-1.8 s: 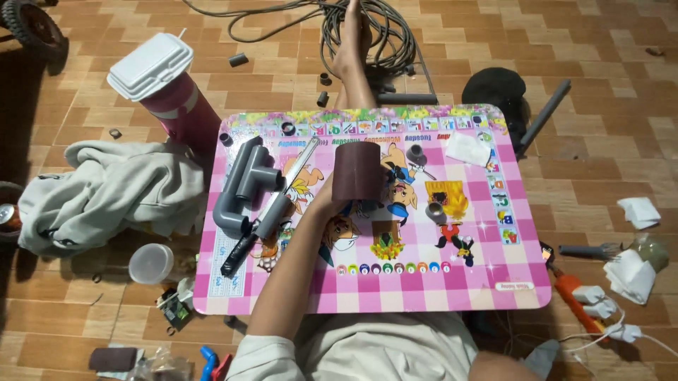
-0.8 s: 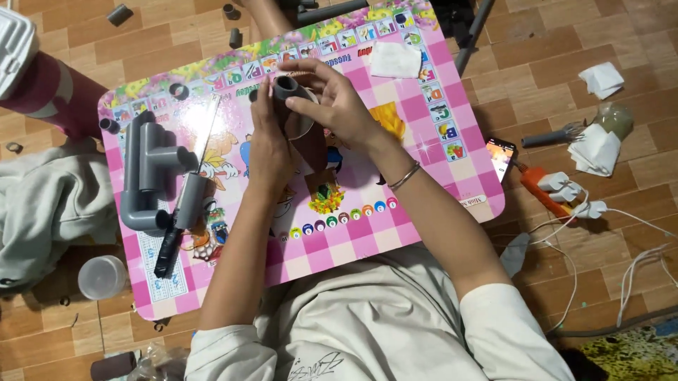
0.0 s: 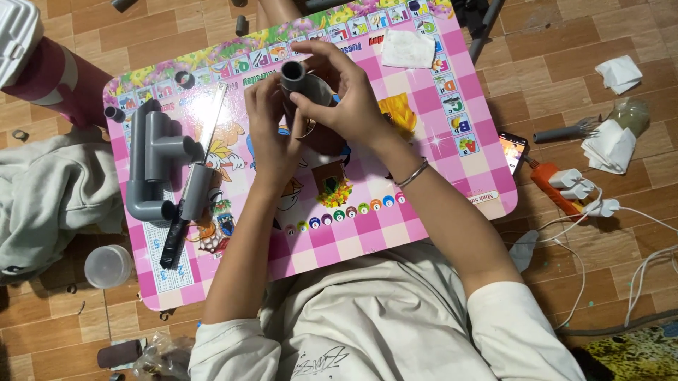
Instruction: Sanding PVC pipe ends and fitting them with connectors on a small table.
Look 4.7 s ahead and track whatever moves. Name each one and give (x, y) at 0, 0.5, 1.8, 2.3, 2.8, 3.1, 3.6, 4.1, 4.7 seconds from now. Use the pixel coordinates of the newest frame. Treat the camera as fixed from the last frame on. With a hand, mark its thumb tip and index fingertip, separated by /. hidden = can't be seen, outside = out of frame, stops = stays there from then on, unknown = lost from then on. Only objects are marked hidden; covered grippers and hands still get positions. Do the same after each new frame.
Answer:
dark brown sandpaper sheet: (318, 119) (286, 106) (299, 110) (305, 104) (306, 102) (308, 103) (308, 100) (314, 114) (305, 101)
straight gray PVC pipe: (298, 83) (295, 92) (303, 104) (311, 96) (307, 94) (308, 95) (309, 99) (315, 105) (302, 94)
left hand: (302, 107)/(283, 74) (287, 112)/(278, 80) (297, 120)/(289, 98) (297, 120)/(290, 93) (297, 113)/(294, 86) (302, 115)/(299, 91) (303, 117)/(300, 90) (322, 136)/(323, 114) (315, 121)/(307, 88)
right hand: (297, 104)/(292, 50) (313, 78)/(310, 35) (332, 106)/(316, 89) (329, 102)/(313, 81) (320, 96)/(313, 82) (323, 99)/(315, 85) (326, 92)/(323, 80) (311, 124)/(301, 95) (302, 116)/(296, 87)

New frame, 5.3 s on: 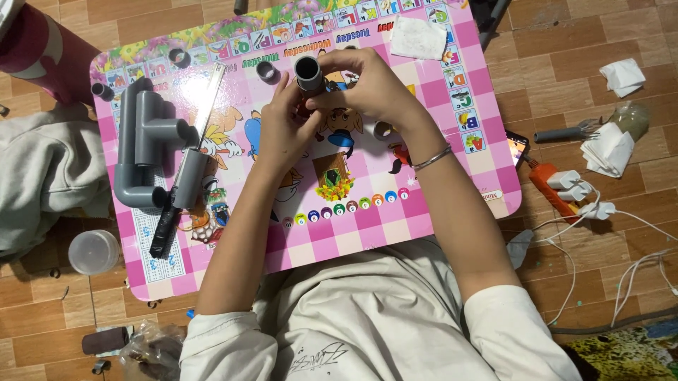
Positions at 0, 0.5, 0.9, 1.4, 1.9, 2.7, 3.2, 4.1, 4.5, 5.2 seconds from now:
dark brown sandpaper sheet: (312, 86) (308, 96) (319, 112) (318, 100) (299, 63) (300, 55) (295, 66) (299, 80) (305, 80) (316, 86)
straight gray PVC pipe: (310, 78) (304, 87) (320, 122) (317, 92) (299, 54) (296, 42) (295, 55) (299, 63) (285, 54) (278, 60)
left hand: (318, 107)/(317, 83) (316, 110)/(306, 78) (325, 114)/(317, 90) (312, 120)/(297, 85) (305, 98)/(287, 58) (276, 75)/(278, 49) (301, 89)/(284, 56) (305, 97)/(284, 61) (288, 79)/(290, 67) (290, 79)/(282, 67)
right hand: (312, 110)/(305, 75) (287, 116)/(284, 66) (282, 113)/(280, 86) (279, 99)/(278, 72) (289, 79)/(290, 51) (318, 60)/(315, 38) (307, 69)/(308, 46) (302, 68)/(306, 44) (316, 62)/(329, 63) (325, 65)/(329, 53)

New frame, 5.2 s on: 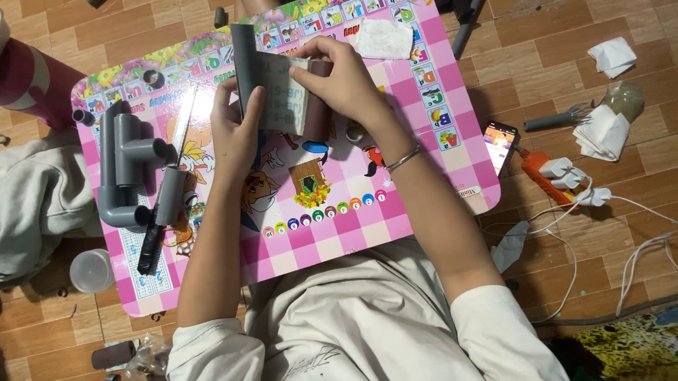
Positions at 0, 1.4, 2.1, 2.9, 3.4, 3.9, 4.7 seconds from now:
dark brown sandpaper sheet: (288, 95) (275, 91) (280, 110) (281, 105) (281, 103) (280, 95) (273, 84)
straight gray PVC pipe: (247, 74) (271, 92) (281, 94) (281, 91) (279, 92) (280, 90) (273, 84)
left hand: (260, 92)/(253, 80) (272, 110)/(256, 85) (277, 120)/(271, 99) (279, 117)/(267, 79) (268, 109)/(263, 82) (271, 108)/(266, 83) (264, 103)/(248, 68)
right hand: (296, 74)/(299, 62) (303, 51)/(282, 54) (305, 99)/(287, 78) (304, 97)/(287, 75) (304, 98)/(284, 73) (297, 89)/(285, 61) (293, 92)/(288, 81)

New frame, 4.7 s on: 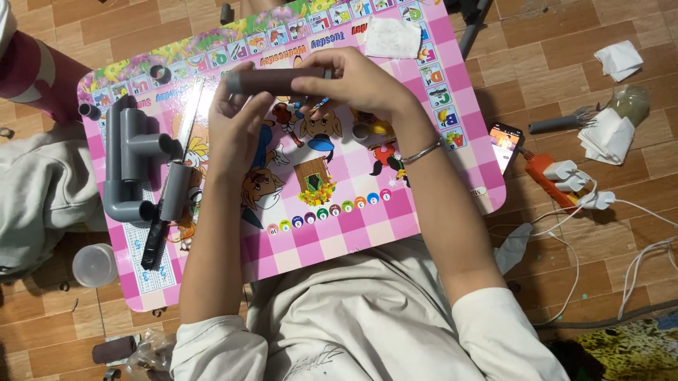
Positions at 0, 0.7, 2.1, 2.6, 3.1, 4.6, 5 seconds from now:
dark brown sandpaper sheet: (275, 81) (264, 84) (264, 82) (273, 77) (286, 80) (292, 83) (268, 80)
straight gray PVC pipe: (275, 81) (262, 74) (269, 74) (278, 74) (293, 78) (298, 79) (275, 76)
left hand: (266, 100)/(250, 65) (274, 101)/(257, 65) (246, 91)/(260, 72) (272, 106)/(263, 71) (278, 110)/(269, 76) (273, 100)/(274, 76) (260, 97)/(263, 77)
right hand: (295, 90)/(290, 79) (276, 83)/(275, 20) (282, 57)/(271, 29) (291, 68)/(284, 47) (305, 73)/(298, 59) (304, 76)/(295, 60) (287, 75)/(286, 57)

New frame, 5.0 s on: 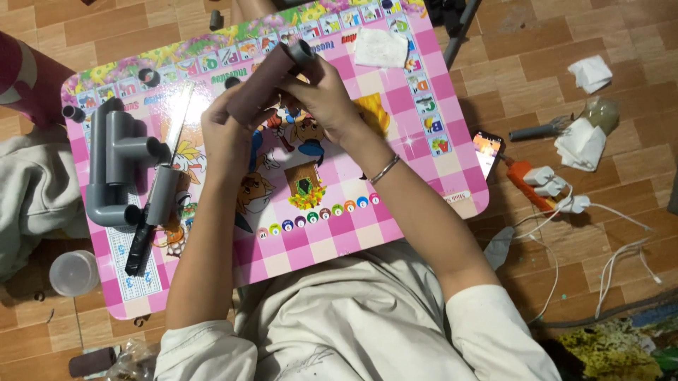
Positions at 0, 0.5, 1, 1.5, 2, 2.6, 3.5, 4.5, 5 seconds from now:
dark brown sandpaper sheet: (262, 84) (266, 78) (267, 76) (262, 79) (272, 87) (277, 95) (247, 78) (247, 80) (256, 80)
straight gray PVC pipe: (269, 79) (273, 75) (274, 75) (265, 75) (269, 78) (274, 87) (246, 75) (247, 77) (257, 77)
short gray PVC ring connector: hidden hidden hidden hidden (352, 139) (352, 139) (261, 93) (257, 118) (255, 89)
left hand: (254, 100)/(256, 81) (265, 105)/(258, 76) (242, 91)/(254, 79) (249, 95)/(252, 76) (283, 112)/(267, 80) (289, 113)/(272, 86) (240, 98)/(258, 81) (228, 90)/(259, 96) (233, 88)/(266, 101)
right hand: (281, 79)/(280, 62) (283, 76)/(281, 62) (271, 80)/(269, 63) (277, 72)/(273, 41) (267, 98)/(259, 58) (311, 103)/(278, 67) (263, 108)/(258, 86) (257, 123)/(246, 108) (255, 103)/(254, 83)

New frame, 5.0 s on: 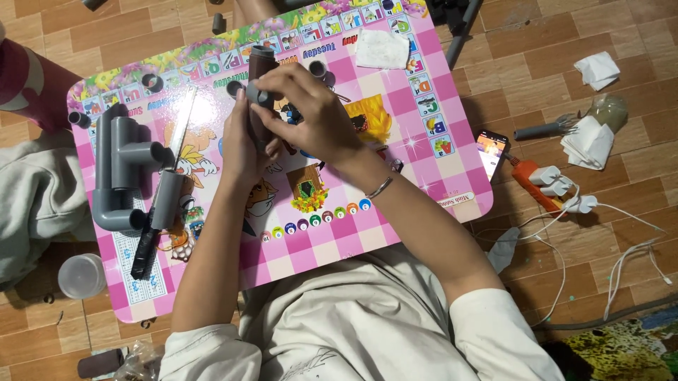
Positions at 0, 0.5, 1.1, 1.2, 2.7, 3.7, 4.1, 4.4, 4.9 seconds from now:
dark brown sandpaper sheet: (260, 85) (267, 110) (260, 115) (258, 92) (257, 81) (257, 80) (242, 80) stops
straight gray PVC pipe: (260, 81) (267, 107) (261, 111) (258, 89) (256, 77) (256, 76) (241, 77) stops
short gray PVC ring connector: (257, 94) (268, 75) (263, 84) (253, 103) (252, 99) (256, 104) (250, 105) (249, 105) (245, 100)
left hand: (237, 93)/(269, 105) (246, 92)/(277, 114) (241, 96)/(275, 112) (239, 97)/(270, 106) (252, 100)/(264, 82) (255, 102)/(267, 81) (258, 105)/(243, 74) (258, 105)/(241, 73) (257, 100)/(239, 71)
right hand: (258, 107)/(257, 88) (264, 93)/(264, 76) (260, 98)/(250, 64) (254, 117)/(243, 86) (269, 122)/(249, 84) (269, 123)/(248, 92) (269, 126)/(245, 91) (270, 123)/(248, 90) (273, 113)/(268, 46)

